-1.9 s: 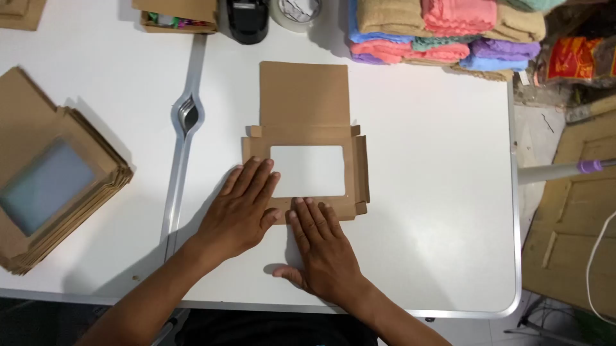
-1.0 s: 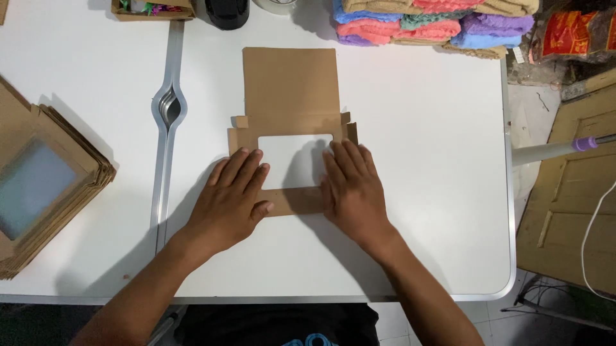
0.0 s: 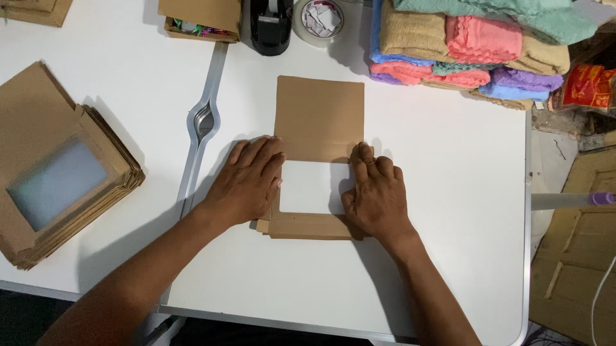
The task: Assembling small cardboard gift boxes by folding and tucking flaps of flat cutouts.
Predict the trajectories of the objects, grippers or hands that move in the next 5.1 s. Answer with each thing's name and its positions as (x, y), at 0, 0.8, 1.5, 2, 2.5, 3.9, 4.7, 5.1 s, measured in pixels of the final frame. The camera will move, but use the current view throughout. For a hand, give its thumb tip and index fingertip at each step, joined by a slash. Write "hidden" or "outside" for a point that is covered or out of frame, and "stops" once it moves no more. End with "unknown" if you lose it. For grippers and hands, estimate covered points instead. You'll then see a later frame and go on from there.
left hand: (281, 179)/(283, 156) (272, 225)/(274, 184) (281, 234)/(273, 183) (281, 197)/(274, 181) (285, 184)/(283, 153) (283, 185)/(284, 151) (272, 220)/(270, 189) (284, 230)/(271, 189)
right hand: (352, 195)/(354, 154) (334, 216)/(355, 169) (338, 237)/(368, 181) (344, 191)/(348, 168) (345, 182)/(352, 156) (329, 194)/(352, 156) (284, 271)/(313, 226) (283, 272)/(307, 226)

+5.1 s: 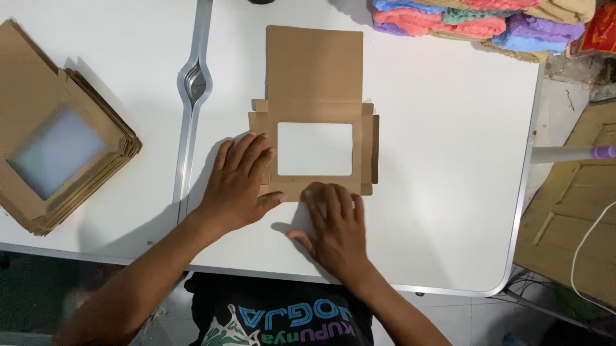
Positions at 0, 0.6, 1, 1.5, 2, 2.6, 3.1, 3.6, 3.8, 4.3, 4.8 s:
left hand: (286, 195)/(272, 154) (292, 205)/(286, 192) (293, 191)/(283, 189) (290, 197)/(275, 177) (268, 194)/(262, 176) (287, 183)/(280, 184) (286, 173)/(279, 166) (287, 174)/(278, 167) (289, 174)/(280, 168) (327, 226)/(329, 193) (305, 215)/(296, 182)
right hand: (286, 234)/(309, 191) (337, 204)/(339, 195) (330, 196)/(341, 196) (332, 200)/(366, 185) (362, 202)/(387, 197) (361, 185)/(354, 178) (327, 195)/(325, 184) (329, 204)/(340, 184) (337, 205)/(347, 186) (335, 203)/(346, 186) (328, 202)/(339, 178)

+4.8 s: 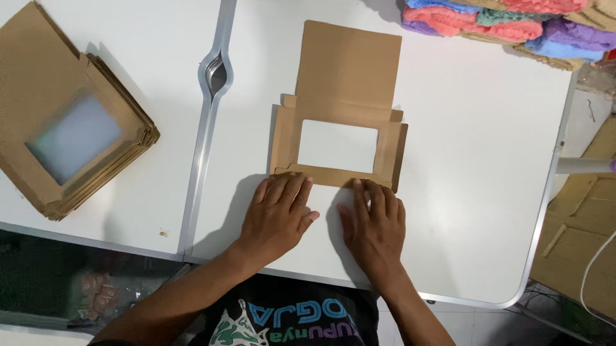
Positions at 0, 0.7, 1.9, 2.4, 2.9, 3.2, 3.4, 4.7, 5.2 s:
brown cardboard box cutout with window: (343, 113) (341, 112) (344, 113) (337, 121) (312, 132) (315, 138) (311, 141) stops
left hand: (319, 215)/(311, 182) (325, 203)/(317, 170) (296, 184)/(297, 187) (289, 169)/(293, 165) (315, 199)/(312, 202) (330, 207)/(321, 209) (343, 201)/(330, 199) (299, 186)/(292, 177) (289, 189)/(287, 180)
right hand: (343, 203)/(356, 180) (328, 200)/(342, 172) (356, 197)/(349, 197) (389, 193)/(381, 193) (359, 214)/(357, 204) (373, 211)/(371, 205) (374, 204)/(389, 198) (357, 212)/(355, 207) (356, 214)/(354, 209)

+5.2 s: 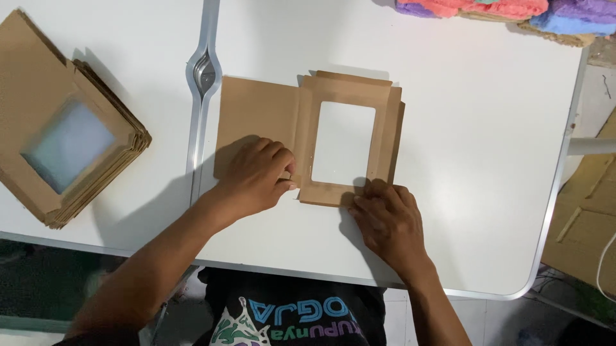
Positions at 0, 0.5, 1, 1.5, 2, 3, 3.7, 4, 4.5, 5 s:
left hand: (289, 185)/(286, 175) (304, 208)/(299, 196) (314, 196)/(304, 195) (324, 179)/(308, 173) (332, 181)/(313, 167) (349, 184)/(331, 159) (345, 175)/(330, 159) (330, 182)/(323, 179) (326, 192)/(317, 182) (314, 192)/(306, 171)
right hand: (357, 207)/(354, 202) (361, 208)/(364, 184) (365, 206)/(359, 199) (371, 188)/(371, 176) (338, 203)/(351, 184) (350, 214)/(374, 188) (315, 209)/(320, 192) (370, 187)/(364, 185) (356, 194)/(366, 188) (364, 197)/(394, 175)

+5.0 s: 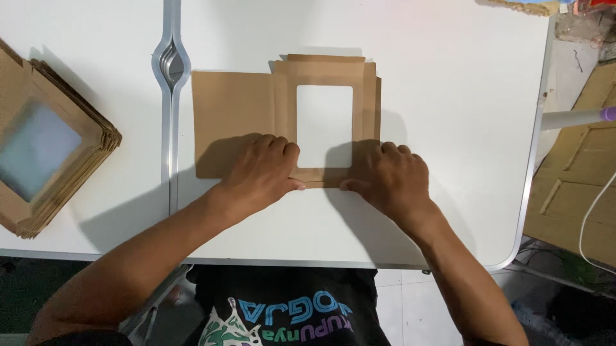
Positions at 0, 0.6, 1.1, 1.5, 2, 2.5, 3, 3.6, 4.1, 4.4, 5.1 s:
brown cardboard box cutout with window: (288, 125) (287, 134) (310, 121) (287, 126) stops
left hand: (295, 184)/(285, 163) (310, 202)/(303, 203) (195, 117)/(206, 110) (298, 216)/(292, 176) (300, 177)/(289, 177) (300, 160)/(293, 156) (230, 217)/(223, 202) (227, 190)/(222, 190) (219, 194)/(222, 177) (237, 211)/(241, 190) (248, 182)/(238, 183)
right hand: (346, 185)/(374, 160) (329, 79)/(336, 63) (351, 186)/(360, 186) (328, 208)/(333, 198) (312, 168)/(315, 164) (318, 173)/(330, 170) (318, 172)/(331, 160) (297, 192)/(324, 166) (303, 190)/(328, 165) (301, 195)/(287, 170) (295, 171)/(290, 166)

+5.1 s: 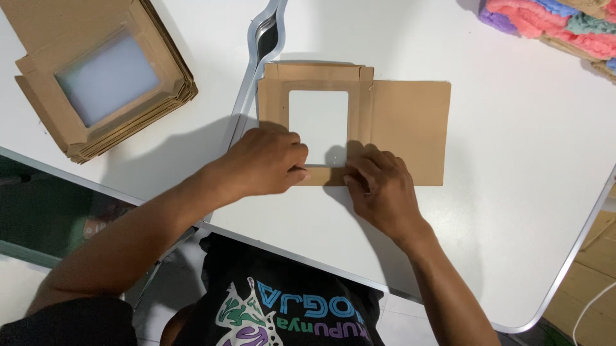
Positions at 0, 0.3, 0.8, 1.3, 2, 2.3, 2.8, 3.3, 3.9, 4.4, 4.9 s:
left hand: (301, 173)/(290, 170) (301, 172)/(293, 163) (309, 175)/(303, 152) (310, 176)/(301, 152) (318, 170)/(334, 175) (323, 166)/(333, 175) (290, 174)/(299, 155) (296, 186)/(292, 182) (306, 194)/(291, 181) (290, 195)/(283, 181) (280, 180)/(279, 176)
right hand: (350, 176)/(348, 169) (312, 209)/(317, 188) (282, 212)/(284, 186) (325, 209)/(339, 183) (323, 209)/(350, 183) (296, 213)/(309, 184) (366, 175)/(368, 158) (356, 187)/(349, 180) (327, 196)/(355, 190) (333, 198)/(366, 184) (354, 199)/(361, 186)

